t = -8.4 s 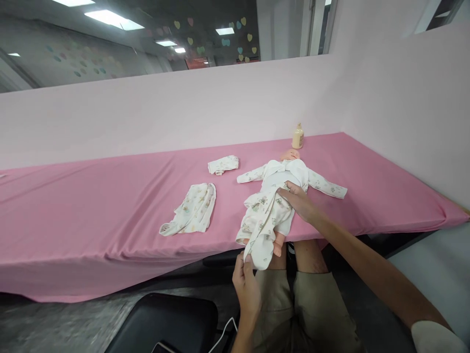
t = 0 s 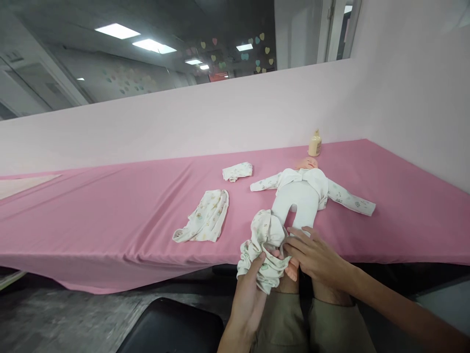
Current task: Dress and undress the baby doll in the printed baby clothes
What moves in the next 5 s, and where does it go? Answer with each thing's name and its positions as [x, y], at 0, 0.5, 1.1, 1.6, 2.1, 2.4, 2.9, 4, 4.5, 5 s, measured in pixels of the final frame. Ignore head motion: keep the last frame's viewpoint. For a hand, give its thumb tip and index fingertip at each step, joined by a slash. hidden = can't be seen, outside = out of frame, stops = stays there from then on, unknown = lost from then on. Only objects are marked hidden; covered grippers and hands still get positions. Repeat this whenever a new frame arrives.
white baby pants with green print: [264, 250] [268, 255] [277, 257] [275, 250] [274, 249] [274, 250] [281, 238] [288, 236] [295, 232] [295, 234]
left hand: [268, 250]/[270, 246] [270, 255]/[272, 245] [280, 257]/[275, 237] [290, 253]/[293, 243] [289, 254]/[293, 246] [290, 256]/[294, 246] [299, 268]/[301, 263] [253, 228]/[254, 223] [276, 212]/[279, 208] [274, 206]/[271, 205]
right hand: [299, 256]/[285, 252] [305, 241]/[291, 232] [305, 251]/[281, 244] [284, 279]/[276, 255] [281, 267]/[283, 267] [285, 262]/[292, 267] [303, 237]/[308, 236] [319, 220]/[317, 225] [323, 193]/[319, 194] [326, 208]/[326, 210]

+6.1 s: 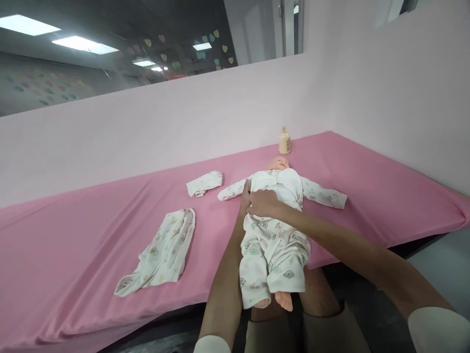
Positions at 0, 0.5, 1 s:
white baby pants with green print: [274, 255] [275, 254] [279, 244]
right hand: [252, 208]/[254, 207] [249, 208]/[250, 212] [262, 176]/[263, 177]

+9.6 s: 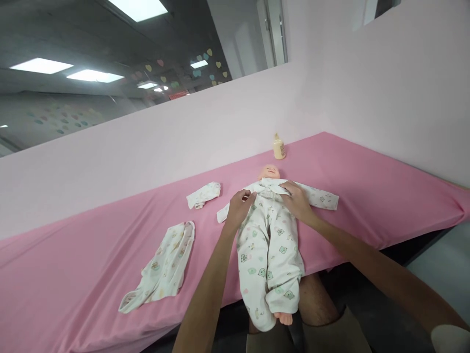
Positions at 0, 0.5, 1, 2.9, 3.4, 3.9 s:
white printed long-sleeve baby shirt: [272, 189] [270, 196] [267, 197] [271, 208] stops
left hand: [255, 193]/[253, 199] [238, 212]/[240, 213] [240, 214]/[239, 213] [265, 193]/[265, 184] [264, 195]/[262, 186] [261, 193]/[265, 194]
right hand: [283, 191]/[276, 193] [289, 210]/[280, 212] [298, 210]/[296, 207] [263, 182]/[265, 185] stops

